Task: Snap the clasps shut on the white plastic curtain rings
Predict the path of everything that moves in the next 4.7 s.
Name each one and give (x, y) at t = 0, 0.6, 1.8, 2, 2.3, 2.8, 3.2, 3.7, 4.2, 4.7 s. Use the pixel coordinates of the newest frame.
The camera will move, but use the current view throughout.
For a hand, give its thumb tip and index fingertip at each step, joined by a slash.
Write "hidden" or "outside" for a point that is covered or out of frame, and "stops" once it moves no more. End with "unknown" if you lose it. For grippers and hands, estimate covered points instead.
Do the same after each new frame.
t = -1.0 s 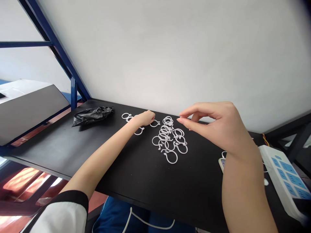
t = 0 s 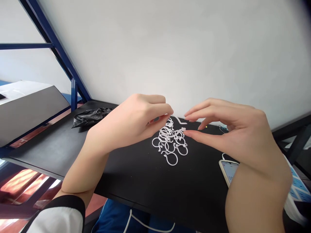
white plastic curtain ring: hidden (179, 126) (174, 131) (175, 133) (176, 136) (176, 135) (174, 136) stops
left hand: (165, 116)/(168, 123) (169, 116)/(169, 125) (179, 124)/(188, 120) (179, 126)/(187, 124) (181, 132)/(187, 131) (198, 151)/(189, 127) (190, 137)/(184, 132) (189, 134)/(184, 134) (189, 135)/(185, 135) (188, 136)/(186, 134)
right hand: (188, 130)/(188, 126) (192, 129)/(193, 134) (193, 126)/(196, 128) (195, 124)/(200, 131) (194, 125)/(198, 126) (195, 129)/(201, 136) (201, 131)/(200, 133) (204, 134)/(200, 135) (207, 145)/(202, 137) (206, 141)/(201, 138)

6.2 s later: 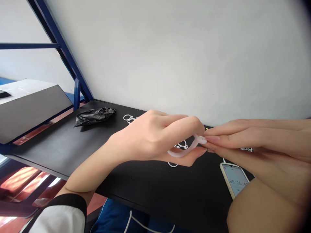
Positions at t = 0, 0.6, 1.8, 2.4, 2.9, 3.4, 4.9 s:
white plastic curtain ring: (185, 146) (184, 145) (137, 122) (138, 122) hidden hidden hidden
left hand: (196, 142)/(193, 141) (200, 147)/(194, 139) (144, 121)/(143, 117) (146, 118)/(144, 116) (159, 113)/(158, 114) (167, 126)/(165, 127) (166, 133)/(165, 129)
right hand: (210, 142)/(209, 147) (212, 144)/(208, 145) (183, 123)/(185, 128) (170, 129)/(170, 128) (170, 128)/(170, 125) unknown

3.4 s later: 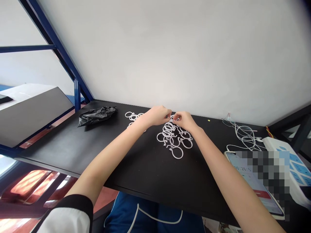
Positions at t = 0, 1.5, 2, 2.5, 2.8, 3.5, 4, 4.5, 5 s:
white plastic curtain ring: hidden (174, 118) (175, 117) (176, 114) (175, 113) (179, 107) (185, 108) (183, 114) (183, 116)
left hand: (169, 118)/(167, 119) (168, 125)/(167, 122) (172, 122)/(166, 125) (174, 125)/(169, 129) (173, 125)/(169, 129) (173, 130)/(171, 131) (175, 112)/(179, 102) (183, 116)/(195, 102) (180, 121)/(187, 115)

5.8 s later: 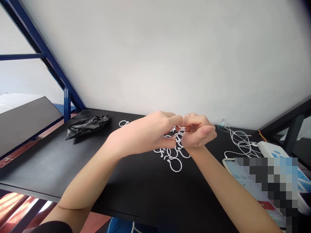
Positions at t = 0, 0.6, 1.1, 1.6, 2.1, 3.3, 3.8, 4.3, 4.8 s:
white plastic curtain ring: (175, 131) (174, 116) (174, 111) (170, 110) (166, 113) (168, 114) stops
left hand: (170, 137)/(175, 136) (181, 119)/(173, 123) (175, 110)/(170, 115) (172, 111)/(172, 112) (169, 109)/(173, 107) (177, 111)/(173, 112) (177, 111)/(170, 115) (177, 109)/(173, 114) (179, 109)/(174, 114)
right hand: (207, 127)/(185, 130) (189, 104)/(197, 124) (187, 115)/(185, 110) (180, 111)/(179, 99) (179, 109)/(177, 106) (186, 109)/(183, 108) (186, 110)/(186, 114) stops

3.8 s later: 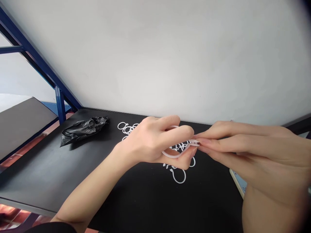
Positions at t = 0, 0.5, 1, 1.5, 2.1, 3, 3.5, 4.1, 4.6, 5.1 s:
white plastic curtain ring: (176, 143) (177, 143) (178, 143) (176, 140) (177, 144) (155, 117) (140, 130) (145, 137) stops
left hand: (189, 143)/(178, 144) (190, 141)/(183, 144) (192, 142)/(183, 144) (189, 138)/(180, 143) (188, 139)/(185, 139) (159, 115)/(150, 123) (148, 129)/(137, 131) (148, 133)/(138, 133) (153, 128)/(141, 133) (154, 134)/(148, 133)
right hand: (202, 143)/(203, 154) (206, 146)/(206, 157) (204, 143)/(205, 155) (201, 139)/(205, 154) (198, 138)/(199, 147) (167, 133)/(166, 130) (164, 141)/(159, 136) (164, 140)/(160, 137) (164, 144)/(163, 141) (167, 141)/(165, 140)

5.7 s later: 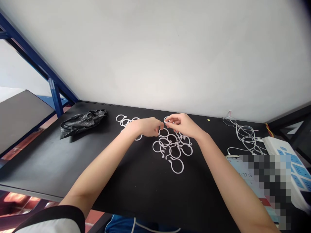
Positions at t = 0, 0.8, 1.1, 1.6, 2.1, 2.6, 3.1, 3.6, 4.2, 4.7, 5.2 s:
white plastic curtain ring: (163, 133) (173, 124) (172, 124) (167, 125) (165, 123) (165, 119) (164, 118) (163, 118) (177, 112) (171, 115) (158, 122)
left hand: (156, 134)/(162, 132) (175, 123)/(188, 115) (173, 126)/(191, 117) (169, 130)/(186, 126) (163, 123)/(171, 120) (164, 132)/(167, 123) (165, 131)/(174, 121) (166, 132)/(182, 119) (195, 133)/(193, 108) (184, 111)/(183, 117) (170, 110)/(169, 123)
right hand: (167, 125)/(165, 124) (185, 116)/(182, 120) (184, 116)/(181, 121) (177, 124)/(178, 127) (167, 121)/(174, 119) (177, 126)/(184, 127) (175, 127)/(178, 122) (170, 126)/(175, 121) (190, 121)/(192, 119) (185, 123)/(185, 120) (164, 132)/(174, 126)

